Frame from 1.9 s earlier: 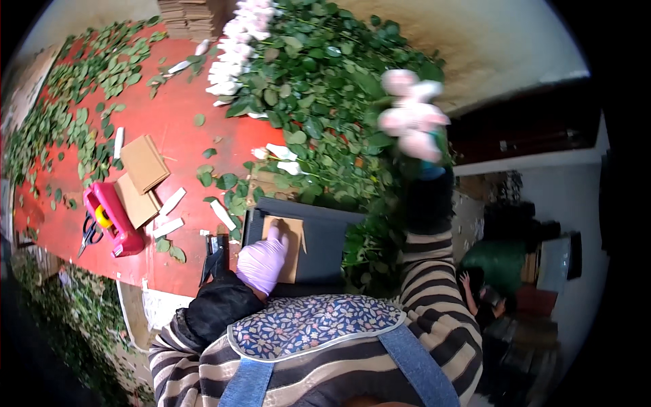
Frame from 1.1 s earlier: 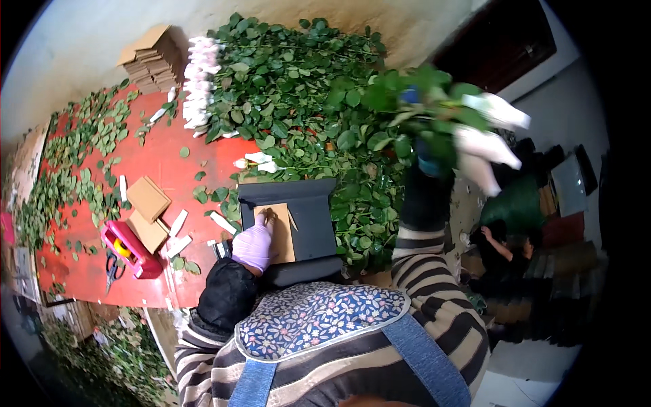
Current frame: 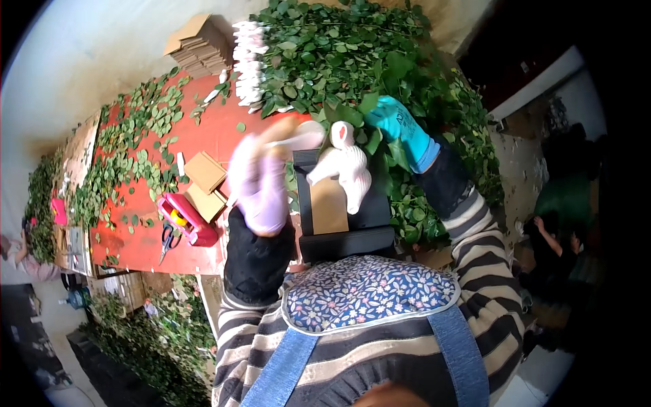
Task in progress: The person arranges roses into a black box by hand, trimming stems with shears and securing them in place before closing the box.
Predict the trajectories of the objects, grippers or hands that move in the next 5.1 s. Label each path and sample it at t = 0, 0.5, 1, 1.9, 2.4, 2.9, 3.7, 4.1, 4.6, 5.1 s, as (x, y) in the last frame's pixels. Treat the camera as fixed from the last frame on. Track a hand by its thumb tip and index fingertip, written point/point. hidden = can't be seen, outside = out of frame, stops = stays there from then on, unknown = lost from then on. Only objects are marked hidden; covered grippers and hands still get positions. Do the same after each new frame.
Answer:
bunch of pink roses: (381, 127) (359, 140) (359, 123) (340, 128) (360, 120) (352, 119) (350, 132) (366, 109) (490, 61) (451, 161)
white mesh bud sleeve: (342, 134) (321, 141) (241, 135) hidden hidden hidden hidden hidden hidden hidden
white mesh bud sleeve: (325, 166) (310, 168) (311, 143) (291, 162) (300, 142) (247, 170) hidden hidden hidden hidden
white mesh bud sleeve: (356, 188) (331, 186) (329, 164) (311, 177) (339, 152) (323, 153) (323, 163) (203, 200) hidden hidden
left hand: (270, 145)/(272, 123) (306, 140)/(300, 130) (265, 160)/(263, 130) (273, 177)/(265, 179) (287, 164)/(268, 125) (221, 185)/(225, 177) (329, 173)/(307, 183) (189, 222)/(202, 223) (303, 226)/(304, 212) (328, 215)/(338, 207)
right hand: (369, 127)/(362, 122) (356, 129)/(357, 125) (363, 117)/(351, 111) (358, 107)/(337, 99) (361, 125)/(351, 103) (362, 105)/(348, 98) (355, 120)/(350, 117) (371, 96)/(363, 87) (456, 59)/(444, 50) (411, 184)/(402, 175)

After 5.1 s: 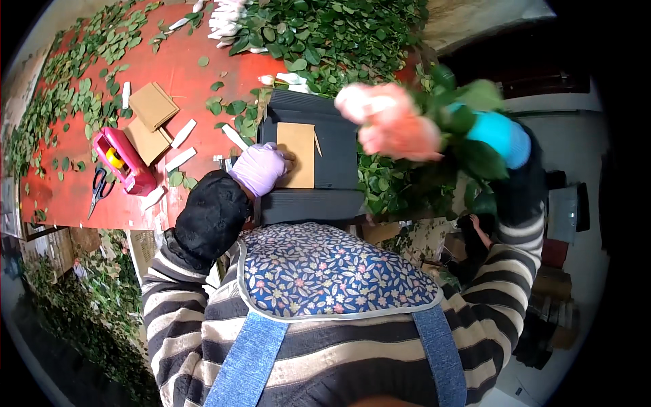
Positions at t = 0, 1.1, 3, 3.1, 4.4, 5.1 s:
bunch of pink roses: (437, 137) (353, 165) (340, 167) (341, 167) (345, 169) (338, 158)
left hand: (280, 172)/(292, 164) (275, 190)/(298, 167) (287, 154)/(301, 138) (288, 153)/(302, 138) (287, 158)/(296, 142) (273, 170)/(286, 138)
right hand: (390, 151)/(379, 140) (359, 148)/(350, 139) (361, 165)/(357, 146) (359, 172)/(352, 154) (383, 194)/(383, 168) (383, 175)/(370, 162)

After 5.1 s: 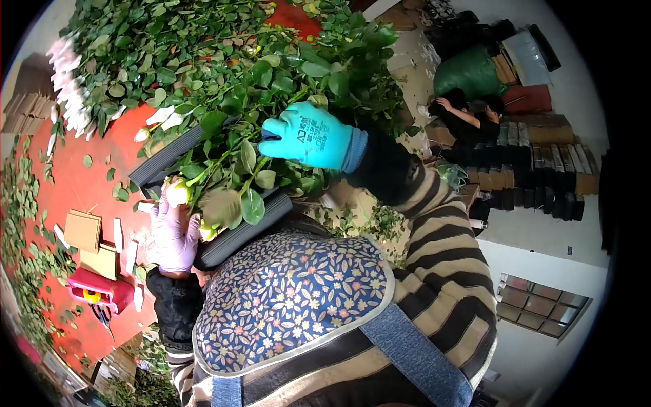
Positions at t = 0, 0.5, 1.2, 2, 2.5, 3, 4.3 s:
bunch of pink roses: (234, 168) (238, 175) (242, 158) (236, 159) (237, 173) (226, 174) (237, 169)
left hand: (193, 218)/(179, 187) (196, 218)/(185, 187) (202, 205)/(189, 176) (202, 218)/(180, 186) (220, 246)/(224, 229) (216, 245)/(221, 228) (219, 238)/(216, 220)
right hand: (288, 149)/(264, 148) (294, 169)/(281, 161) (232, 218)/(226, 210) (238, 210)/(234, 207) (233, 204)/(213, 204) (221, 201)/(212, 196) (228, 189)/(213, 183)

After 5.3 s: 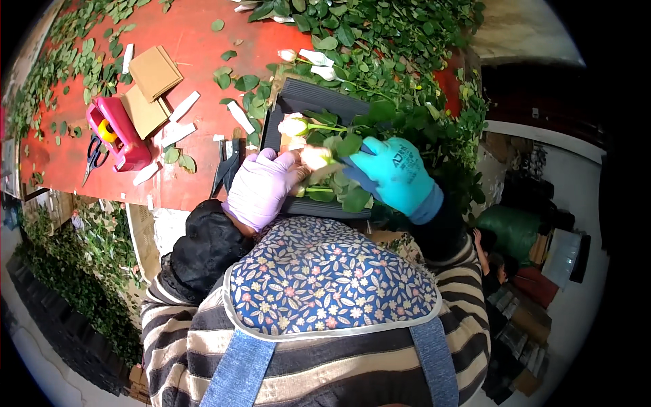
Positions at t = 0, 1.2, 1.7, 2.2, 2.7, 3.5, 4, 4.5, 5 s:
bunch of pink roses: (356, 163) (344, 179) (351, 183) (347, 175) (361, 179) (341, 174) (338, 173) (345, 170) (351, 167)
pink rose with leafy stem: hidden hidden hidden (374, 165) (460, 185) (335, 134) (344, 138) (353, 143) (368, 137)
left hand: (289, 184)/(302, 169) (283, 185)/(310, 176) (287, 177)/(301, 167) (289, 177)/(307, 158) (290, 178)/(312, 158) (287, 178)/(310, 159) (286, 175)/(311, 134) stops
right hand: (352, 170)/(349, 153) (325, 160)/(312, 134) (344, 159)/(341, 142) (365, 170)/(356, 148) (458, 177)/(461, 152) (324, 135)/(320, 124) (323, 135)/(321, 127) (412, 167)/(410, 155) (422, 160)/(422, 146)

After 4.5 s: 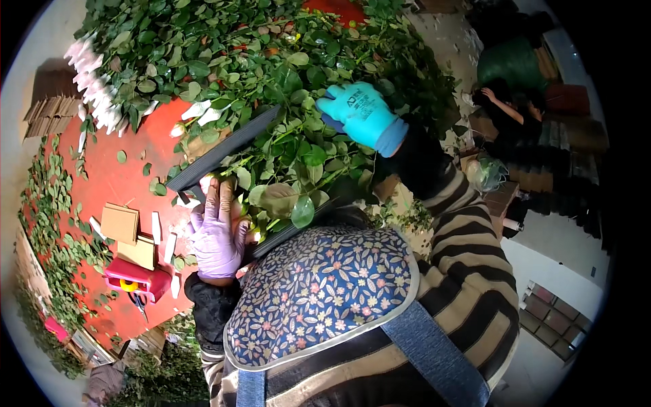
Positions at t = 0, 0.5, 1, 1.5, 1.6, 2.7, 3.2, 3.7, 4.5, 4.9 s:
bunch of pink roses: (280, 178) (284, 170) (286, 171) (283, 166) (286, 164) (293, 170) (285, 168) (276, 175) (285, 175) (283, 175)
pink rose with leafy stem: (267, 153) (270, 139) (282, 132) (280, 125) (284, 123) (319, 116) (372, 26) (278, 151) (264, 154) (261, 154)
left hand: (242, 222)/(228, 181) (242, 220)/(226, 180) (239, 219)/(228, 178) (243, 218)/(231, 176) (242, 218)/(230, 177) (233, 212)/(219, 176) (236, 210)/(218, 175) (239, 207)/(202, 178) (253, 229)/(244, 214) (254, 228)/(244, 208)
right hand: (338, 114)/(327, 107) (336, 104)/(322, 95) (347, 115)/(338, 109) (347, 92)/(329, 88) (344, 89)/(331, 85) (397, 64)/(383, 55) (428, 69)/(409, 56) (363, 125)/(342, 99) (262, 171)/(258, 165) (265, 179)/(258, 174)

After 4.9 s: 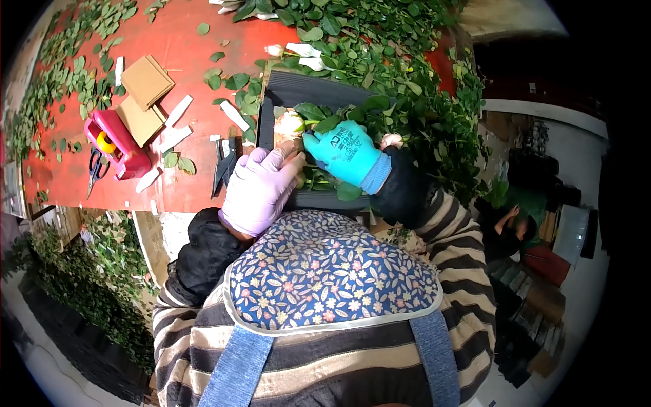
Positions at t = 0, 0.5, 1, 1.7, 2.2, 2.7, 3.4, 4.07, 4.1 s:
pale pink rose with leafy stem: (415, 148) (415, 148) (425, 146) (401, 128) (335, 135) (329, 130) (329, 137) (332, 131) (332, 132)
left hand: (291, 181)/(301, 158) (293, 178)/(303, 160) (289, 169)/(303, 139) (290, 168)/(300, 138) (295, 168)/(305, 138) (296, 168)/(308, 145) (251, 154)/(258, 138) (295, 160)/(306, 130) (295, 160)/(306, 130)
right hand: (319, 150)/(317, 142) (323, 138)/(318, 126) (418, 147)/(412, 131) (401, 136)/(393, 121) (318, 137)/(315, 121) (326, 142)/(317, 122) (324, 144)/(319, 123) (320, 134)/(319, 114) (322, 132)/(321, 111)

